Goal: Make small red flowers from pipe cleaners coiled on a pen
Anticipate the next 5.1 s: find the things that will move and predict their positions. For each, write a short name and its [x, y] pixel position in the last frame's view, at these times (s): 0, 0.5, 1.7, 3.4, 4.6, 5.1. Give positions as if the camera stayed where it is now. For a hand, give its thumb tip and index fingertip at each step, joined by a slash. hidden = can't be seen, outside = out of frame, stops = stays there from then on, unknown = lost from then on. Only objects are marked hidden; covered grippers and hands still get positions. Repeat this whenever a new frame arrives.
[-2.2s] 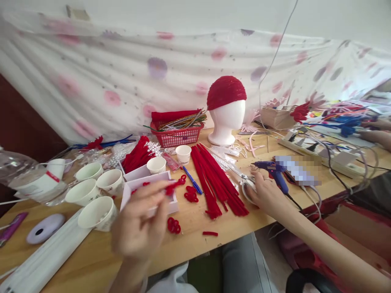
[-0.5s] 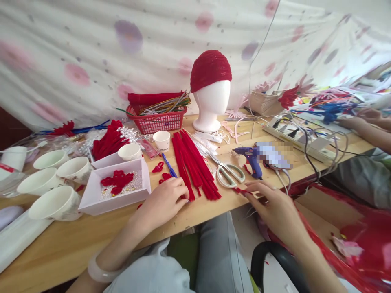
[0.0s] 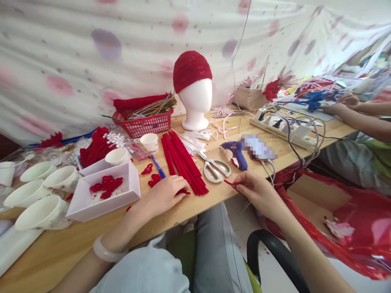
blue pen: [158, 167] [158, 167] [158, 167] [158, 167] [158, 167] [167, 172]
long red pipe cleaner: hidden hidden hidden hidden [176, 129] [183, 181]
short red pipe cleaner offcut: [231, 184] [241, 195] [171, 206] hidden hidden hidden
red pipe cleaner scraps: [236, 188] [234, 194] [192, 198] hidden hidden hidden
left hand: [185, 191]/[188, 196] [181, 175]/[182, 175] [171, 187]/[175, 179] [167, 182]/[180, 180] [181, 186]/[182, 183] [174, 166]/[174, 159]
right hand: [234, 184]/[235, 185] [235, 191]/[227, 182] [189, 187]/[190, 193] unknown

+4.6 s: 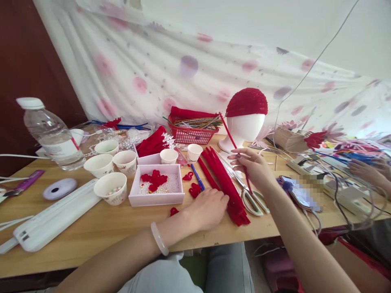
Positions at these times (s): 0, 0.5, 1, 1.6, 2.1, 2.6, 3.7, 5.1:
blue pen: [197, 177] [205, 186] [237, 192] [233, 217] [228, 203] [239, 226] [235, 213] [228, 206]
long red pipe cleaner: [237, 151] [226, 202] [279, 174] [218, 208] [222, 218] [231, 218] [225, 221] [231, 206]
left hand: [223, 206]/[222, 203] [213, 183]/[214, 176] [229, 191]/[228, 195] [230, 223]/[229, 235] [230, 206]/[216, 208] [234, 219]/[225, 226] [233, 214]/[224, 206] [229, 210]/[229, 203]
right hand: [232, 159]/[231, 154] [216, 199]/[215, 187] [279, 185]/[271, 177] [225, 182]/[225, 188] [230, 243]/[239, 258] [241, 208]/[244, 222] [223, 233]/[228, 238] [244, 193]/[247, 208]

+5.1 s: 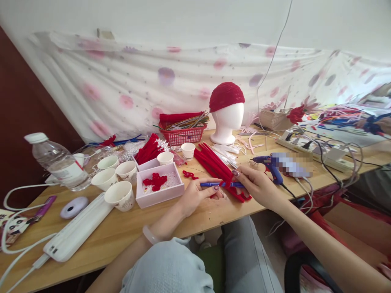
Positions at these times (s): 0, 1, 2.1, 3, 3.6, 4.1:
blue pen: [221, 185] [220, 180] [217, 168] [227, 180] [213, 174] [222, 179]
long red pipe cleaner: [225, 186] [221, 180] [216, 171] [220, 181] [212, 174] [218, 180]
left hand: [222, 187]/[224, 184] [218, 187]/[216, 180] [212, 173]/[218, 164] [223, 180]/[224, 184] [210, 176]/[211, 174] [218, 183]/[214, 180]
right hand: [233, 172]/[239, 184] [227, 176]/[230, 184] [216, 166]/[221, 177] [223, 172]/[229, 182] [215, 180]/[220, 189] [229, 189]/[231, 198]

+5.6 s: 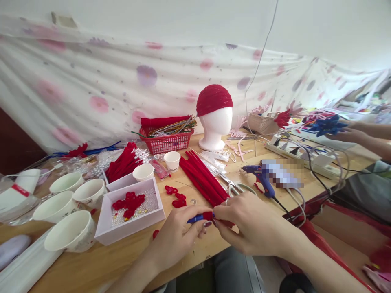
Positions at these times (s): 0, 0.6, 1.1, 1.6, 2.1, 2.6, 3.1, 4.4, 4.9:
blue pen: [205, 216] [209, 209] [203, 203] [203, 203] [205, 206] [207, 207] [207, 210] [215, 210] [217, 204]
long red pipe cleaner: [208, 216] [204, 211] [201, 204] [200, 204] [200, 207] [203, 208] [204, 211] [213, 212] [212, 204]
left hand: [206, 219]/[217, 212] [204, 212]/[206, 211] [199, 205]/[200, 196] [201, 206]/[198, 193] [200, 212]/[200, 200] [199, 209]/[204, 200] [201, 213]/[204, 205] [210, 212]/[205, 193] [213, 212]/[205, 212]
right hand: [220, 222]/[228, 232] [211, 203]/[220, 212] [213, 203]/[212, 203] [211, 197]/[199, 201] [209, 202]/[200, 207] [209, 210]/[205, 231] [205, 219]/[201, 240] [223, 202]/[211, 202] [222, 202]/[214, 199]

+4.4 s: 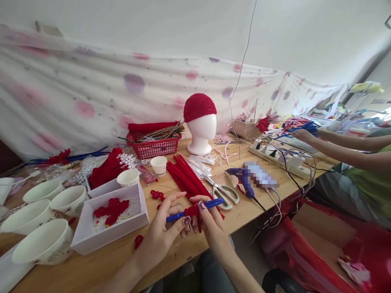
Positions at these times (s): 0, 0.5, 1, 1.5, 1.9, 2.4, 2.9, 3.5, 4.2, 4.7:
blue pen: [195, 210] [195, 203] [193, 207] [196, 210] [195, 211] [196, 208] [193, 211] [203, 204] [164, 195] [164, 195]
long red pipe cleaner: [192, 212] [191, 205] [195, 207] [194, 212] [193, 214] [194, 210] [181, 226] [183, 225] [168, 234] [174, 218]
left hand: [189, 212]/[187, 195] [191, 211]/[185, 212] [188, 215]/[187, 207] [187, 220]/[189, 212] [188, 220]/[191, 213] [189, 219]/[192, 206] [193, 227]/[192, 213] [191, 219]/[183, 233] [177, 201]/[177, 213] [178, 202]/[177, 215]
right hand: [200, 202]/[192, 203] [200, 202]/[195, 200] [203, 199]/[196, 204] [204, 205]/[197, 207] [203, 203]/[196, 207] [203, 202]/[197, 205] [182, 218]/[185, 216] [204, 197]/[204, 198] [175, 222]/[178, 194] [179, 235]/[173, 228]

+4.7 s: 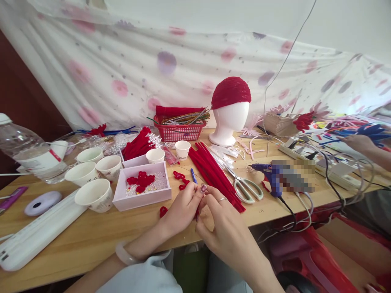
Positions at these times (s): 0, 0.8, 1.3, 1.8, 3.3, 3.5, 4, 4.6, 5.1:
long red pipe cleaner: [199, 199] [207, 195] [211, 197] [215, 207] [216, 211] [215, 206] [212, 207] [213, 207] [205, 196]
left hand: [204, 186]/[201, 198] [215, 196]/[208, 201] [207, 190]/[208, 193] [213, 199]/[213, 203] [217, 203]/[210, 211] [219, 202]/[211, 210] [215, 199]/[213, 207] [215, 193]/[212, 203] [209, 185]/[204, 197]
right hand: [203, 216]/[198, 208] [213, 196]/[209, 198] [218, 202]/[209, 200] [219, 208]/[215, 207] [214, 208]/[224, 218] [211, 211]/[223, 221] [209, 212]/[215, 221] [213, 198]/[211, 200] [221, 193]/[221, 208]

